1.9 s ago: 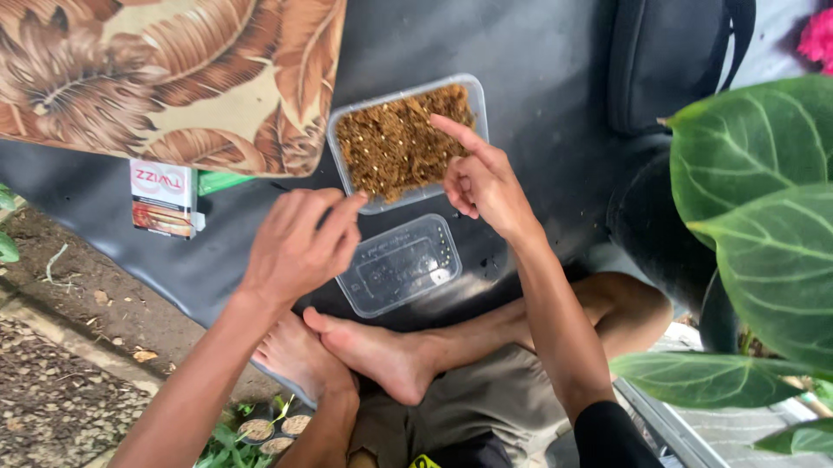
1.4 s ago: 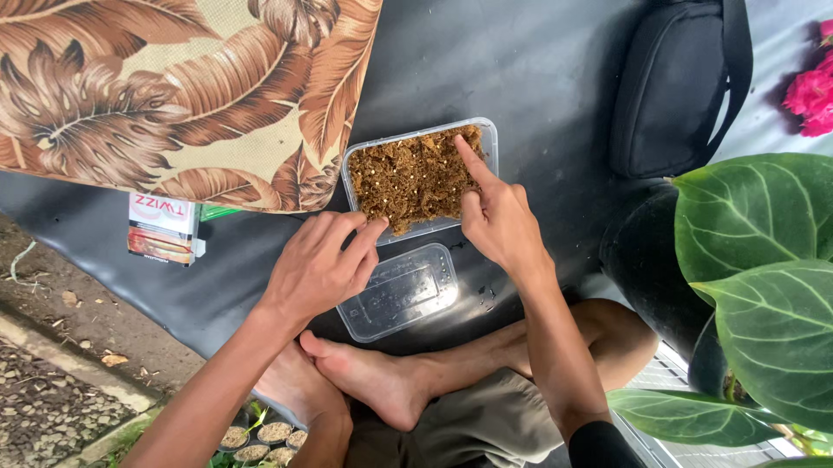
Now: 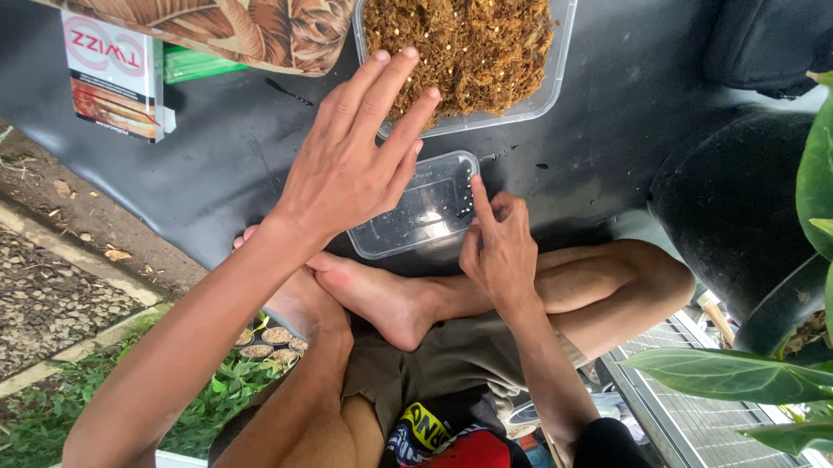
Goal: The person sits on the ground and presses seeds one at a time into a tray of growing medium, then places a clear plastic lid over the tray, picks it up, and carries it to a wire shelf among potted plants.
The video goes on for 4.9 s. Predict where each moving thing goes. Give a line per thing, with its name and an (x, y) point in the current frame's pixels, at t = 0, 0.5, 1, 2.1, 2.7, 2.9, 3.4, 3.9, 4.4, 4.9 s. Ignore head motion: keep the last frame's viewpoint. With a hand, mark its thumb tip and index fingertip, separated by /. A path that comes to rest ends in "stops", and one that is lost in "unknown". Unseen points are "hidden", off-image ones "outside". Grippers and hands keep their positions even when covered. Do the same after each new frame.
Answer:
small pale seed: hidden hidden hidden (538, 117) (531, 52) (530, 54) hidden hidden hidden hidden
left hand: (412, 140)/(432, 89) (404, 143)/(426, 93) (397, 143)/(423, 89) (391, 140)/(415, 89) (389, 136)/(412, 83) (389, 136)/(411, 82) (387, 135)/(409, 82) (388, 137)/(406, 91) stops
right hand: (479, 227)/(477, 177) (476, 222)/(473, 168) (475, 221)/(471, 169) (542, 169)/(544, 114) (540, 126)/(542, 52) (539, 124)/(540, 55) (552, 159)/(549, 107) (480, 229)/(472, 180) (481, 228)/(474, 187) (534, 185)/(535, 142)

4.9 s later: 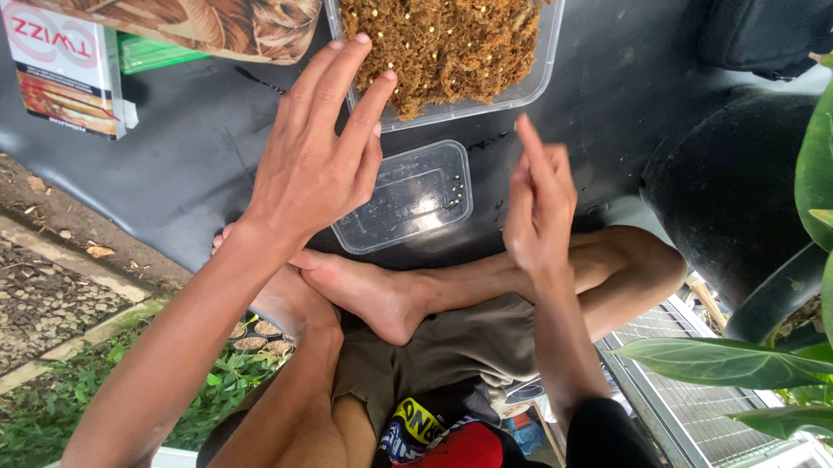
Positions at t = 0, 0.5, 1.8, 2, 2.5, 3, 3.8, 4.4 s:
small pale seed: (517, 125) (529, 47) hidden hidden hidden hidden hidden hidden
right hand: (522, 173)/(523, 128) (530, 136)/(535, 49) (538, 136)/(541, 71) (530, 163)/(525, 123) (473, 226)/(461, 176) (492, 224)/(476, 176) (539, 78)/outside (536, 80)/outside

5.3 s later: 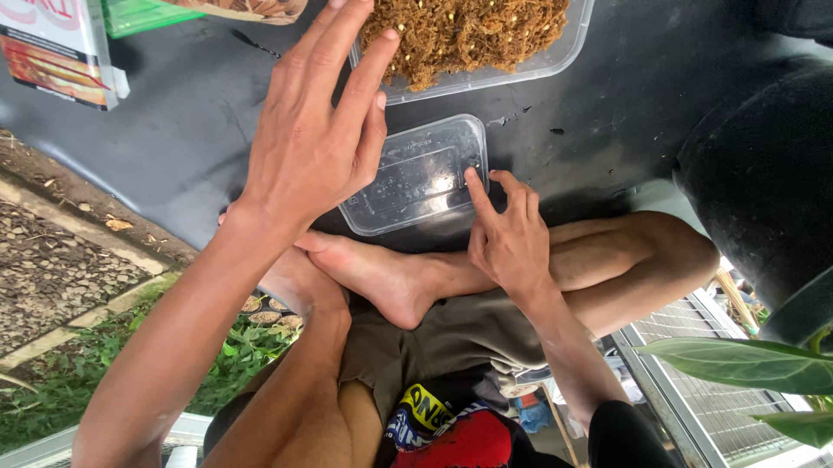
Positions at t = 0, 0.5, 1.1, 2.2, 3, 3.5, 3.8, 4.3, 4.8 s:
left hand: (366, 100)/(384, 41) (375, 94)/(383, 37) (375, 93)/(390, 22) (383, 91)/(392, 19) (384, 92)/(394, 18) (392, 151)/(413, 111) (380, 158)/(391, 125) (340, 156)/(342, 112) (348, 152)/(352, 107)
right hand: (488, 221)/(470, 172) (511, 207)/(507, 152) (538, 67)/outside (528, 37)/outside (526, 44)/outside (482, 207)/(472, 162) (468, 212)/(448, 165) (479, 215)/(461, 173) (464, 211)/(437, 167)

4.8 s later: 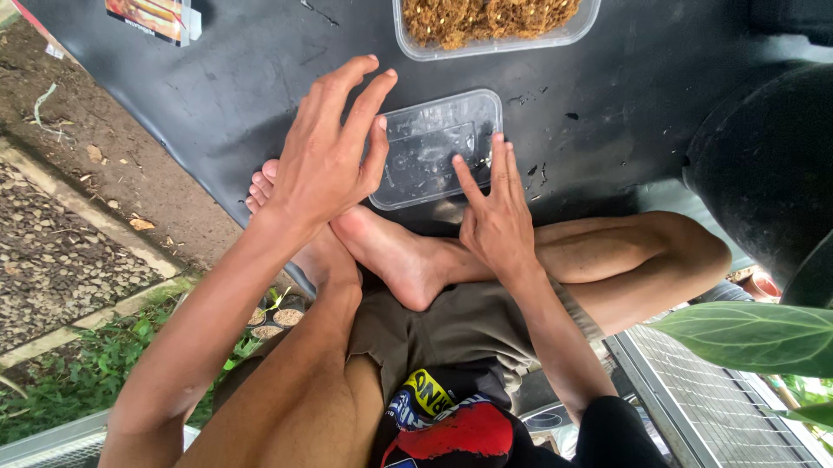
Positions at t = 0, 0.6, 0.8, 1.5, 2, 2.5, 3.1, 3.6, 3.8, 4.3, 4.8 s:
small pale seed: hidden (508, 159) (530, 126) (520, 16) hidden hidden hidden hidden hidden hidden hidden
left hand: (379, 121)/(387, 75) (383, 108)/(392, 57) (383, 97)/(392, 46) (403, 73)/(415, 20) (400, 62)/(413, 7) (401, 69)/(407, 22) (406, 77)/(416, 34) (398, 65)/(403, 14) (400, 60)/(405, 9) (397, 72)/(400, 30) (403, 100)/(407, 61)
right hand: (479, 205)/(456, 156) (537, 202)/(515, 149) (568, 172)/(541, 115) (558, 88)/(530, 23) (565, 81)/(542, 16) (565, 150)/(552, 99) (561, 123)/(568, 64) (553, 83)/(550, 29) (560, 78)/(557, 23) (556, 155)/(552, 125) (511, 195)/(509, 148)

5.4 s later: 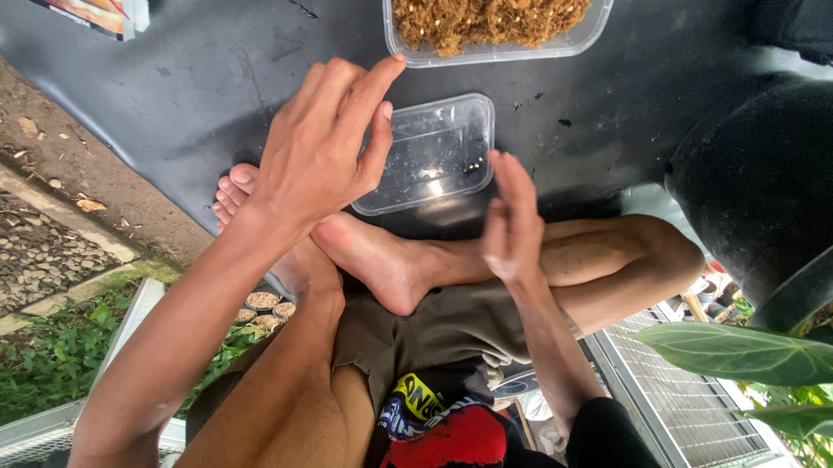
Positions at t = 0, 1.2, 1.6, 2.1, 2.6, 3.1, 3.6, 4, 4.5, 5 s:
left hand: (385, 106)/(392, 66) (413, 94)/(433, 42) (426, 99)/(445, 46) (416, 103)/(445, 60) (403, 100)/(433, 61) (395, 97)/(424, 62) (432, 72)/(464, 16) (439, 61)/outside (438, 66)/outside (435, 68)/outside
right hand: (502, 205)/(514, 152) (544, 75)/outside (563, 124)/(580, 77) (503, 199)/(492, 168) (500, 199)/(492, 170) (517, 197)/(525, 160) (569, 45)/outside (551, 38)/outside (562, 37)/outside (567, 24)/outside

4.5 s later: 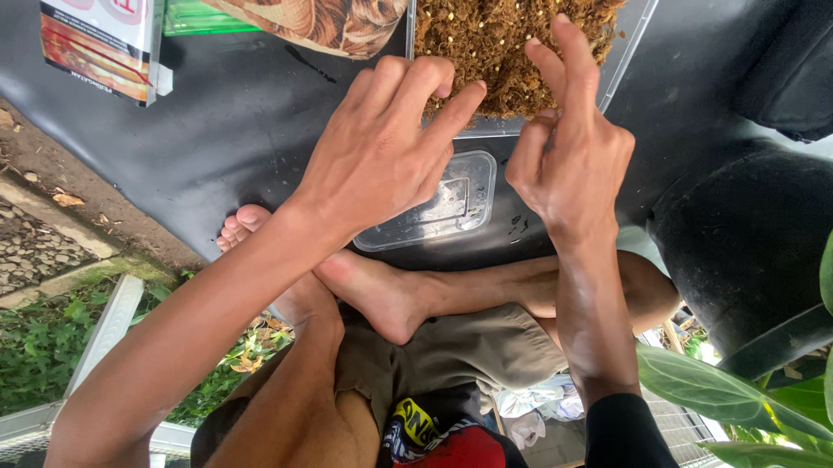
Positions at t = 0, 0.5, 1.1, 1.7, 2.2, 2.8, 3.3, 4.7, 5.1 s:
left hand: (444, 140)/(470, 91) (441, 141)/(468, 91) (431, 144)/(456, 97) (419, 149)/(446, 100) (420, 166)/(457, 134) (412, 176)/(445, 143) (417, 180)/(441, 145) (407, 169)/(433, 133) (401, 158)/(423, 119)
right hand: (558, 117)/(574, 31) (562, 108)/(577, 30) (550, 102)/(550, 23) (590, 130)/(607, 66) (479, 254)/(482, 215) (473, 252)/(469, 214) (490, 263)/(516, 205) (469, 197)/(487, 189) (498, 194)/(513, 179)

